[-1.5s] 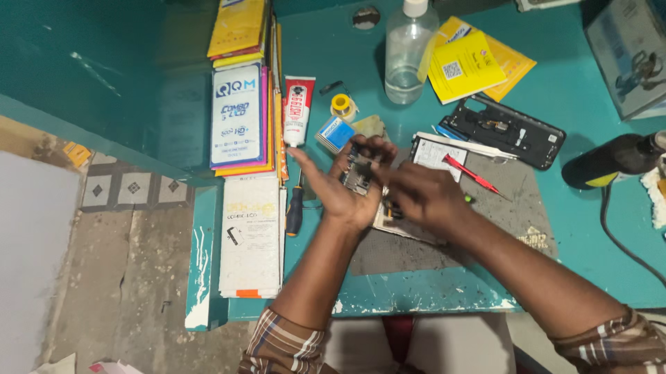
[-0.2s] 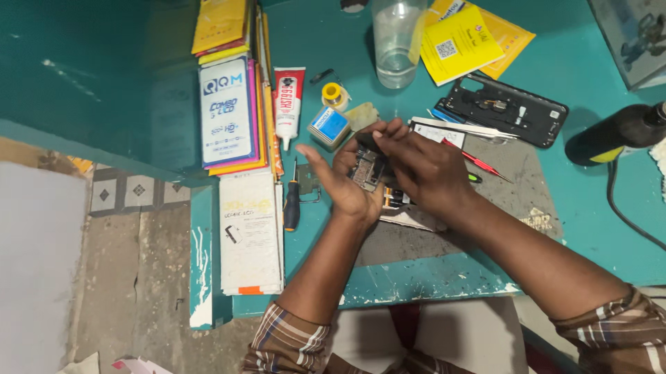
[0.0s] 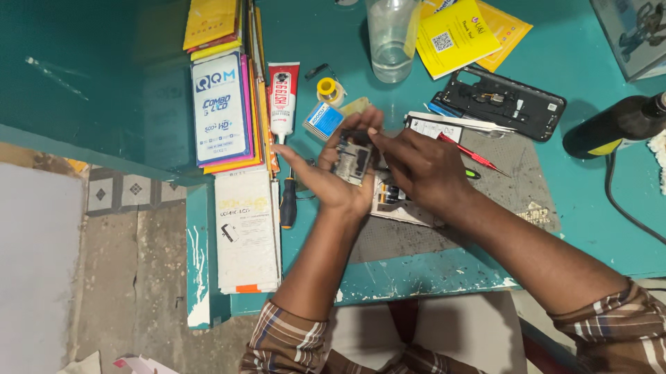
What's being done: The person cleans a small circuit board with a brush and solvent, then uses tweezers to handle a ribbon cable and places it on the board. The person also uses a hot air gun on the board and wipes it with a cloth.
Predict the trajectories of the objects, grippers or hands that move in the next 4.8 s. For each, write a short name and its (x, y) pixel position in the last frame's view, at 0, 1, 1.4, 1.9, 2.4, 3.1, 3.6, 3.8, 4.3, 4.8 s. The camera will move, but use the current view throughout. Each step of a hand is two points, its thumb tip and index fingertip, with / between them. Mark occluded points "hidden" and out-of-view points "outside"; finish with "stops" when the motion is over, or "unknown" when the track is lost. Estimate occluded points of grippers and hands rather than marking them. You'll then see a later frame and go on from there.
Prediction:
small circuit board with metal shields: (352, 161) (345, 156) (347, 155) (380, 161) (423, 135) (415, 136) stops
green and black brush: (467, 172) (436, 143) (472, 87) (438, 135) (473, 107) (487, 119) (509, 153) (488, 148) (486, 158) (486, 158)
long metal tweezers: (466, 123) (466, 123) (466, 123) (466, 123) (466, 123) (466, 123) (466, 123) (466, 123) (453, 120) (478, 86)
left hand: (271, 151)/(357, 120) (264, 145)/(338, 120) (263, 141)/(346, 119) (301, 140)/(393, 126) (267, 142)/(337, 93) (413, 163)/(392, 137) (418, 242)/(429, 177) (422, 240)/(435, 178) (417, 238)/(430, 175) (419, 225)/(431, 157)
right hand: (390, 160)/(375, 135) (392, 160)/(369, 139) (463, 81)/(467, 67) (396, 157)/(401, 127) (434, 115)/(437, 106) (470, 119)/(478, 97) (476, 140)/(479, 113) (471, 146)/(481, 128) (475, 128)/(479, 117) (484, 89)/(480, 74)

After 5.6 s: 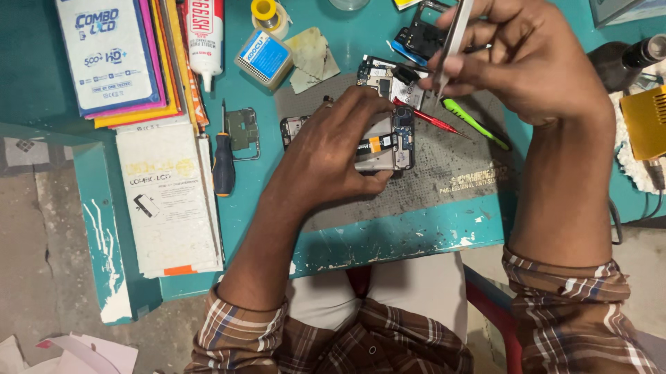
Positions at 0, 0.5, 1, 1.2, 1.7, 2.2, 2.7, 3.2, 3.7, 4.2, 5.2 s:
long metal tweezers: (453, 44) (424, 58) (416, 61) (414, 60) (412, 62) (412, 64) (428, 49) (535, 57) (531, 138) (536, 134) (527, 171)
opened phone frame with ribbon cable: (352, 142) (351, 144) (349, 145) (349, 146) (350, 148) (351, 150) (351, 148) (347, 157) (348, 159) (348, 159) (342, 144)
left hand: (385, 177)/(386, 106) (382, 173)/(381, 115) (381, 171)/(380, 116) (381, 174)/(381, 117) (381, 175)/(381, 118) (383, 177)/(383, 121) (384, 180)/(385, 114) (392, 188)/(383, 121) (392, 198)/(379, 146) (394, 195)/(378, 149) (391, 168)/(368, 115)
right hand: (452, 60)/(443, 30) (415, 84)/(411, 53) (409, 91)/(403, 61) (406, 92)/(400, 65) (406, 87)/(399, 65) (406, 90)/(396, 66) (425, 55)/(427, 48) (510, 75)/(540, 47) (494, 142)/(525, 122) (489, 138)/(522, 127) (475, 158)/(506, 157)

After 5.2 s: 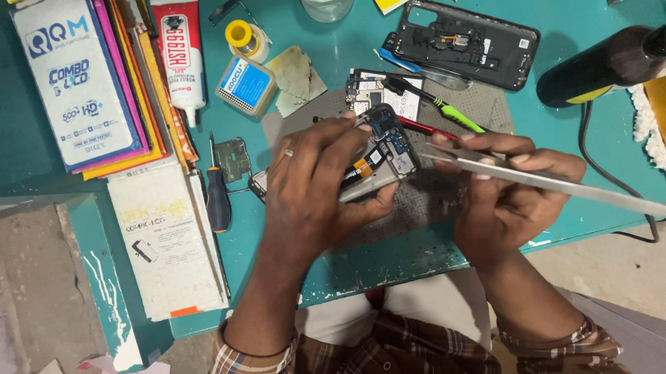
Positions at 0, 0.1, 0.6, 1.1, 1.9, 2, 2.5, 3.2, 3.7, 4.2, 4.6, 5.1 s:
long metal tweezers: (541, 181) (547, 172) (561, 155) (453, 46) (451, 59) stops
opened phone frame with ribbon cable: (338, 163) (338, 164) (351, 185) stops
left hand: (394, 180)/(362, 130) (393, 187)/(363, 127) (387, 213)/(392, 130) (343, 160)/(284, 58) (345, 117)/(330, 88) (354, 126)/(343, 75) (311, 93)/(290, 83) (315, 87)/(299, 82) (331, 92)/(313, 88) (324, 98)/(308, 93) (323, 103)/(306, 97) (319, 105)/(304, 101)
right hand: (484, 161)/(518, 158) (487, 152)/(523, 153) (483, 134)/(524, 106) (483, 68)/(476, 43) (431, 175)/(446, 179) (440, 206)/(454, 209) outside (567, 131)/(577, 125) (633, 121)/(610, 95) (633, 177)/(649, 187) outside outside

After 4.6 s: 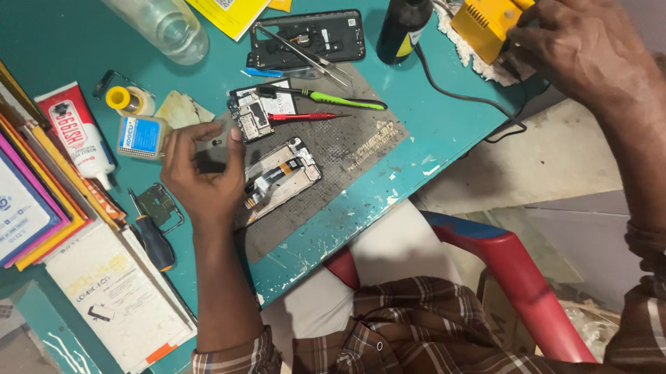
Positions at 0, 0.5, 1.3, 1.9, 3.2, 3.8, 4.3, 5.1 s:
right hand: (524, 54)/(519, 37) (527, 62)/(532, 28) (535, 47)/(539, 60) (523, 42)/(535, 41) (469, 31)/(491, 49) (543, 49)/(557, 48) (530, 68)/(537, 52) (531, 64)/(542, 46)

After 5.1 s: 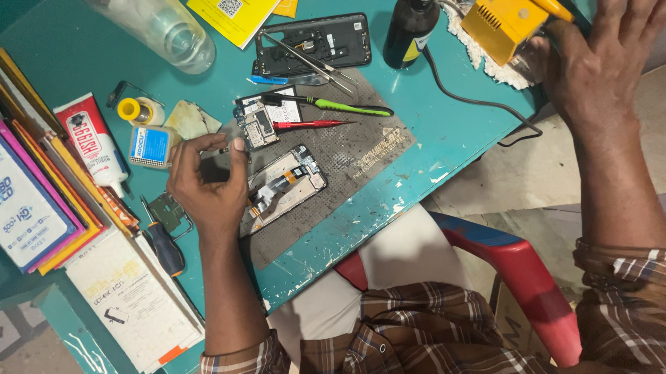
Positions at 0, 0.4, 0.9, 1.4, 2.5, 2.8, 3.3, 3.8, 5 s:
opened phone frame with ribbon cable: (277, 189) (277, 189) (277, 189) (277, 189) (287, 185) (300, 177) (298, 175) (302, 172) (289, 179)
left hand: (235, 140)/(223, 142) (237, 140)/(222, 141) (234, 142)/(223, 142) (233, 143)/(220, 144) (221, 121)/(203, 121) (213, 121)/(196, 122) (167, 131)/(165, 128) (171, 126)/(177, 129) (264, 157)/(259, 148)
right hand: (551, 60)/(563, 41) (556, 62)/(564, 46) (479, 26)/(510, 44) (482, 25)/(508, 52) (325, 204)/(264, 157) (332, 193)/(291, 140) (304, 153)/(287, 122) (340, 186)/(289, 133) (296, 96)/(300, 73)

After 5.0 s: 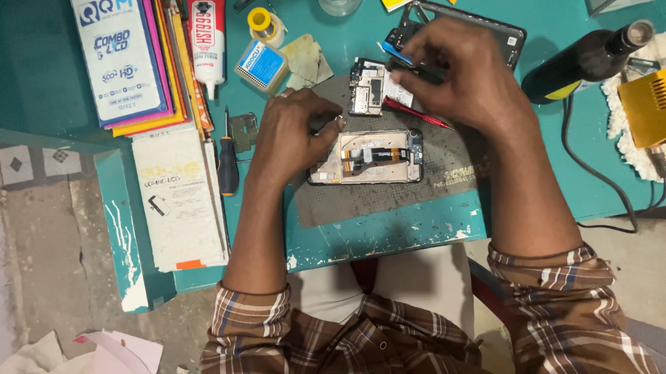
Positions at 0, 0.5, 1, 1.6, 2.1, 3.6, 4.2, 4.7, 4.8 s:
dark solvent bottle: (583, 65) (583, 65) (583, 65) (586, 58) (450, 1) (427, 27) (431, 27) hidden hidden
tiny square metal bracket: (340, 121) hidden hidden hidden hidden (369, 96) (370, 96) hidden hidden
left hand: (336, 124)/(335, 114) (339, 119)/(333, 113) (337, 85)/(331, 74) (331, 71)/(332, 56) (335, 74)/(329, 63) (363, 98)/(351, 89) (364, 100)/(351, 91) (343, 94)/(330, 86) (332, 91)/(319, 83)
right hand: (398, 81)/(414, 61) outside/(477, 5) (595, 43)/(639, 36) (544, 78)/(617, 45) (431, 22)/outside (428, 42)/(417, 38) (433, 40)/(419, 39) unknown

